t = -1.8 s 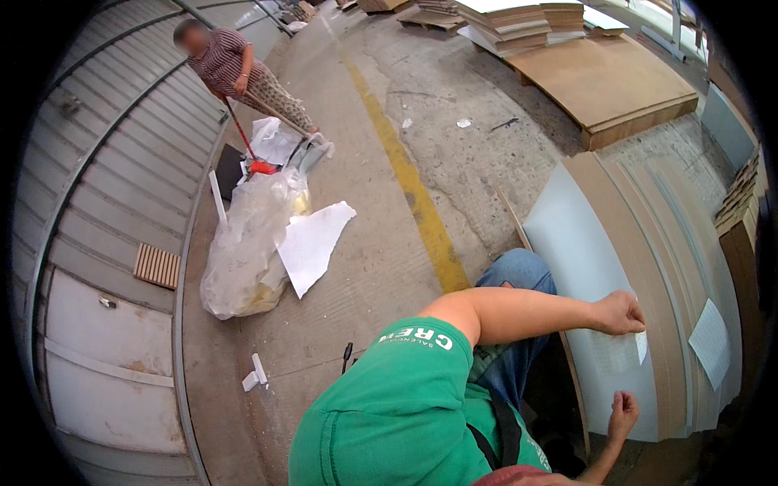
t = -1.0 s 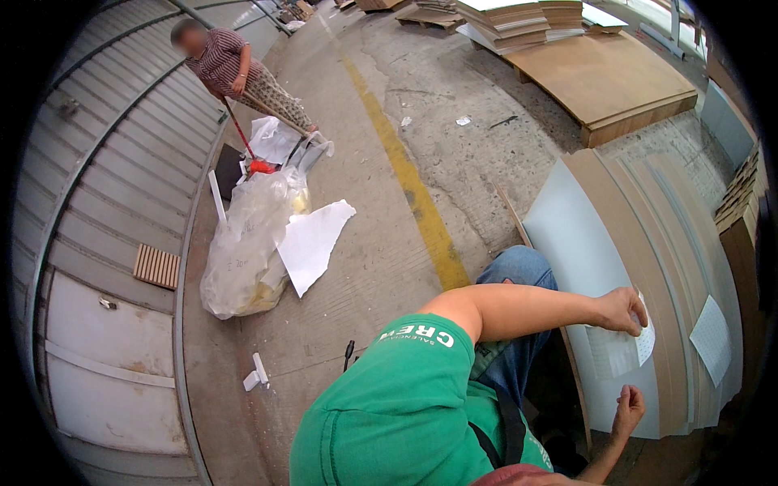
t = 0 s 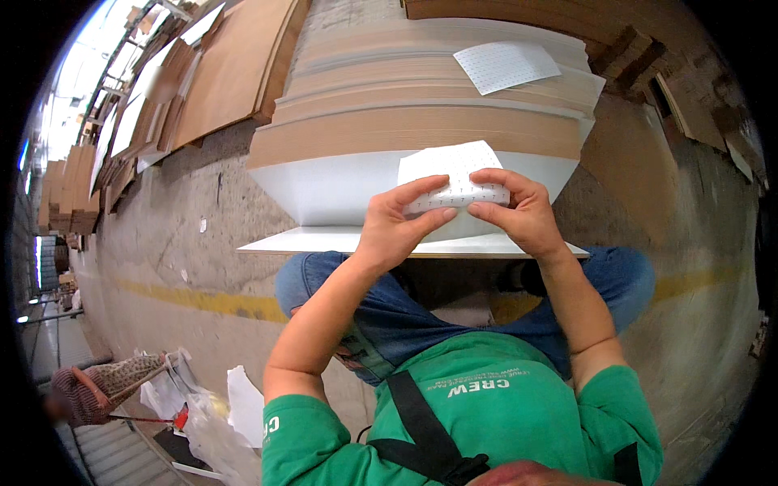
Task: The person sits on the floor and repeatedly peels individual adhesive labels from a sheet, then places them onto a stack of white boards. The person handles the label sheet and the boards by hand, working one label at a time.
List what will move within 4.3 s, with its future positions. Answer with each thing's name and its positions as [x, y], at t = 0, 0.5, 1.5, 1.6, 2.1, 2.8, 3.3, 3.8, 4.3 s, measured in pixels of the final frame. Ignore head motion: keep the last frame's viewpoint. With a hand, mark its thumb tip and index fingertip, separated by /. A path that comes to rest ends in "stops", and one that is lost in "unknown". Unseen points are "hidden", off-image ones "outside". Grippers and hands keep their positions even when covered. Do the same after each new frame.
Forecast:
translucent sheet of round stickers: [452, 188] [459, 231] [452, 255] [450, 259] [343, 165] [249, 174] [250, 172] [252, 181] [245, 192]
thin white board: [359, 188] [359, 188] [359, 188] [359, 188] [359, 188] [404, 193] [399, 185] [418, 237] hidden
thin white board: hidden hidden hidden hidden hidden hidden hidden [409, 184] [418, 235]
left hand: [451, 211]/[448, 186] [447, 209]/[445, 208] [435, 227]/[437, 203] [432, 229]/[435, 208] [318, 181]/[306, 156] [248, 165]/[254, 175] [241, 190]/[237, 184] [251, 169]/[252, 178] [239, 193]/[237, 190]
right hand: [475, 208]/[472, 181] [498, 204]/[492, 202] [442, 221]/[439, 214] [440, 225]/[438, 220] [458, 169]/[450, 163] [516, 175]/[509, 173] [542, 143]/[538, 143] [537, 169]/[541, 169] [562, 152]/[565, 147]

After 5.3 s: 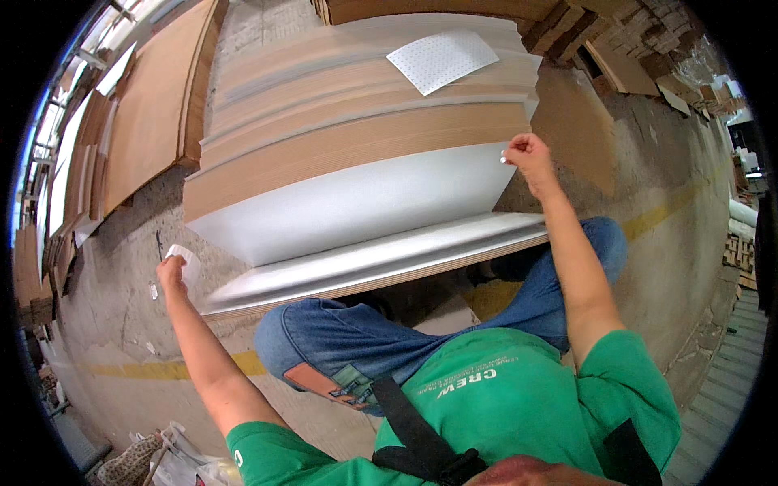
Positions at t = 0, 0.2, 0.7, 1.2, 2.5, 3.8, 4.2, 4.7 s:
translucent sheet of round stickers: [185, 264] [190, 243] [196, 248] [190, 243] [377, 232] [167, 212] [197, 235] [194, 236]
thin white board: [362, 200] [362, 200] [363, 200] [378, 255] hidden hidden hidden hidden
thin white board: hidden hidden hidden [361, 200] [371, 257] stops
thin white board: hidden hidden hidden hidden [373, 205] [373, 205] [338, 207] [361, 200]
left hand: [182, 249]/[184, 251] [182, 233]/[190, 237] [188, 227]/[192, 235] [184, 224]/[187, 235] [352, 232]/[342, 198] [167, 234]/[161, 216] [186, 221]/[192, 228] [188, 220]/[187, 228]
right hand: [509, 152]/[514, 145] [485, 158]/[494, 150] [513, 145]/[518, 146] [494, 153]/[500, 146] [443, 193]/[436, 181] [471, 162]/[470, 160] [487, 162]/[494, 161] [519, 149]/[518, 150]

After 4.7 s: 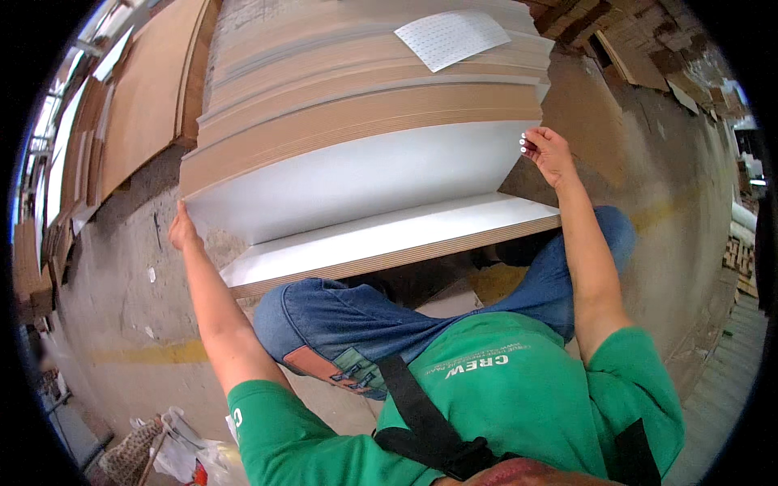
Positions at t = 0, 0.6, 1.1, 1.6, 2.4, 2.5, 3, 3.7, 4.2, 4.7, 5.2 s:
translucent sheet of round stickers: [191, 216] [189, 219] [187, 222] [186, 215] [187, 232] [195, 209] [183, 196] [181, 219] [175, 227] [187, 218] [188, 216]
thin white board: [365, 177] [385, 234] [385, 234] hidden hidden hidden hidden hidden hidden hidden hidden
thin white board: hidden [360, 177] [369, 186] [382, 232] hidden hidden hidden hidden hidden hidden hidden
thin white board: hidden hidden hidden [362, 174] [379, 232] [379, 232] [379, 232] [379, 232] hidden hidden hidden
thin white board: hidden hidden hidden hidden [352, 178] [353, 175] [347, 178] [371, 180] [384, 230] stops
left hand: [184, 200]/[184, 209] [183, 199]/[186, 209] [178, 219]/[178, 219] [182, 194]/[183, 206] [198, 210]/[197, 219] [192, 205]/[193, 214] [187, 195]/[186, 203] [178, 219]/[179, 221] [174, 211]/[173, 215] [180, 203]/[183, 211] [182, 203]/[182, 214]
right hand: [529, 132]/[528, 132] [502, 134]/[508, 129] [528, 131]/[534, 132] [509, 131]/[521, 129] [525, 125]/[526, 123] [529, 125]/[531, 123] [524, 125]/[526, 123] [535, 120]/[540, 112] [514, 129]/[518, 124] [537, 131]/[542, 124] [533, 144]/[532, 124]

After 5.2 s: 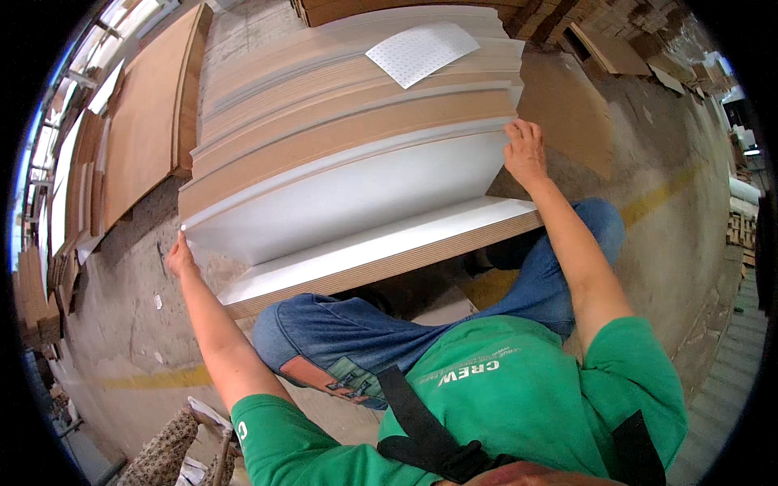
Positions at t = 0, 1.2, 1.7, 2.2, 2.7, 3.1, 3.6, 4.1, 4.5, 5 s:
translucent sheet of round stickers: [188, 243] [411, 228] [353, 196] [345, 184] [259, 163] [271, 159] [290, 162] [305, 164] [293, 161] [314, 166]
thin white board: [359, 194] [415, 239] [415, 239] [415, 239] [415, 239] [415, 239] hidden hidden hidden hidden
thin white board: hidden [405, 176] [405, 176] [405, 176] [397, 179] [399, 178] [402, 238] [402, 238] [402, 238] hidden
thin white board: hidden hidden hidden hidden hidden hidden [402, 175] [394, 176] [391, 192] [388, 236]
left hand: [182, 231]/[183, 242] [392, 221]/[394, 196] [339, 191]/[329, 170] [316, 179]/[307, 164] [227, 182]/[217, 171] [229, 181]/[219, 169] [247, 177]/[239, 164] [260, 175]/[252, 162] [253, 177]/[243, 163] [274, 171]/[266, 160]
right hand: [512, 146]/[508, 127] [460, 195]/[458, 186] [477, 145]/[479, 143] [505, 126]/[511, 126] [511, 123]/[517, 131] [514, 140]/[514, 132] [506, 124]/[515, 123] [508, 115]/[511, 123] [523, 138]/[524, 142] [507, 119]/[514, 123]

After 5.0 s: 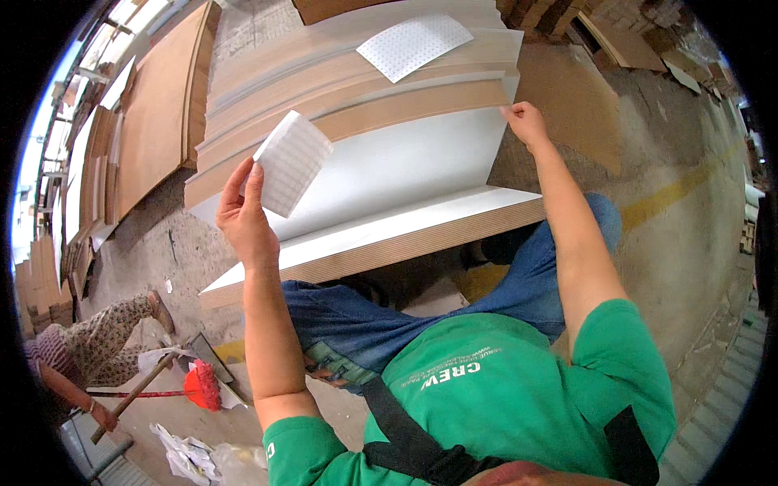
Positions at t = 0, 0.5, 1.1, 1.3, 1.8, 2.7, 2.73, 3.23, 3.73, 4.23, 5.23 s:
translucent sheet of round stickers: [292, 163] [299, 155] [291, 152] [316, 162] [347, 195] [372, 191] [373, 189] [383, 201] [387, 220] [399, 203] [394, 227]
thin white board: [374, 168] [374, 175] [385, 193] [395, 202] [398, 181] [354, 169] stops
left hand: [254, 169]/[249, 159] [264, 161]/[259, 151] [259, 160]/[253, 150] [292, 168]/[281, 153] [333, 188]/[323, 161] [377, 209]/[360, 167] [378, 212]/[362, 168] [376, 203]/[370, 181] [366, 197]/[366, 189] [358, 188]/[362, 182] [368, 219]/[367, 185]
right hand: [502, 110]/[511, 114] [513, 112]/[517, 116] [548, 152]/[546, 151] [573, 156]/[570, 155] [555, 135]/[548, 127] [406, 186]/[396, 148] [405, 187]/[395, 151] [404, 191]/[400, 170] [411, 174]/[404, 175] [433, 153]/[433, 145] [394, 198]/[385, 191]

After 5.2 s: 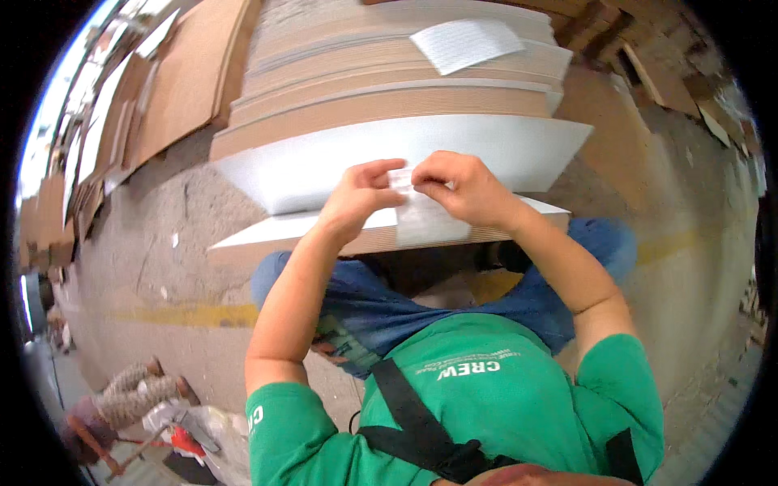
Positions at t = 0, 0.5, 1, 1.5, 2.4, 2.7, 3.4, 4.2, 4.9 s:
translucent sheet of round stickers: [428, 213] [390, 153] [356, 125] [346, 124] [344, 122] [328, 119] [350, 124] [349, 122] [357, 127]
thin white board: [401, 148] [401, 148] [438, 159] [435, 203] [435, 203] hidden hidden hidden hidden
thin white board: hidden hidden hidden [425, 152] [425, 156] [426, 204] [426, 204] [426, 204] hidden
thin white board: hidden hidden hidden hidden hidden [421, 148] [421, 148] [426, 146] [423, 203]
left hand: [404, 199]/[408, 167] [366, 159]/[360, 135] [319, 137]/[314, 118] [297, 130]/[298, 116] [294, 129]/[295, 115] [280, 132]/[282, 118] [296, 131]/[299, 119] stops
right hand: [435, 185]/[427, 176] [543, 140]/[546, 140] [564, 147]/[570, 141] [530, 128]/[537, 123] [551, 125]/[555, 133] [565, 159]/[568, 159] [529, 128]/[538, 124] [549, 119]/[549, 124] [531, 135]/[535, 127]

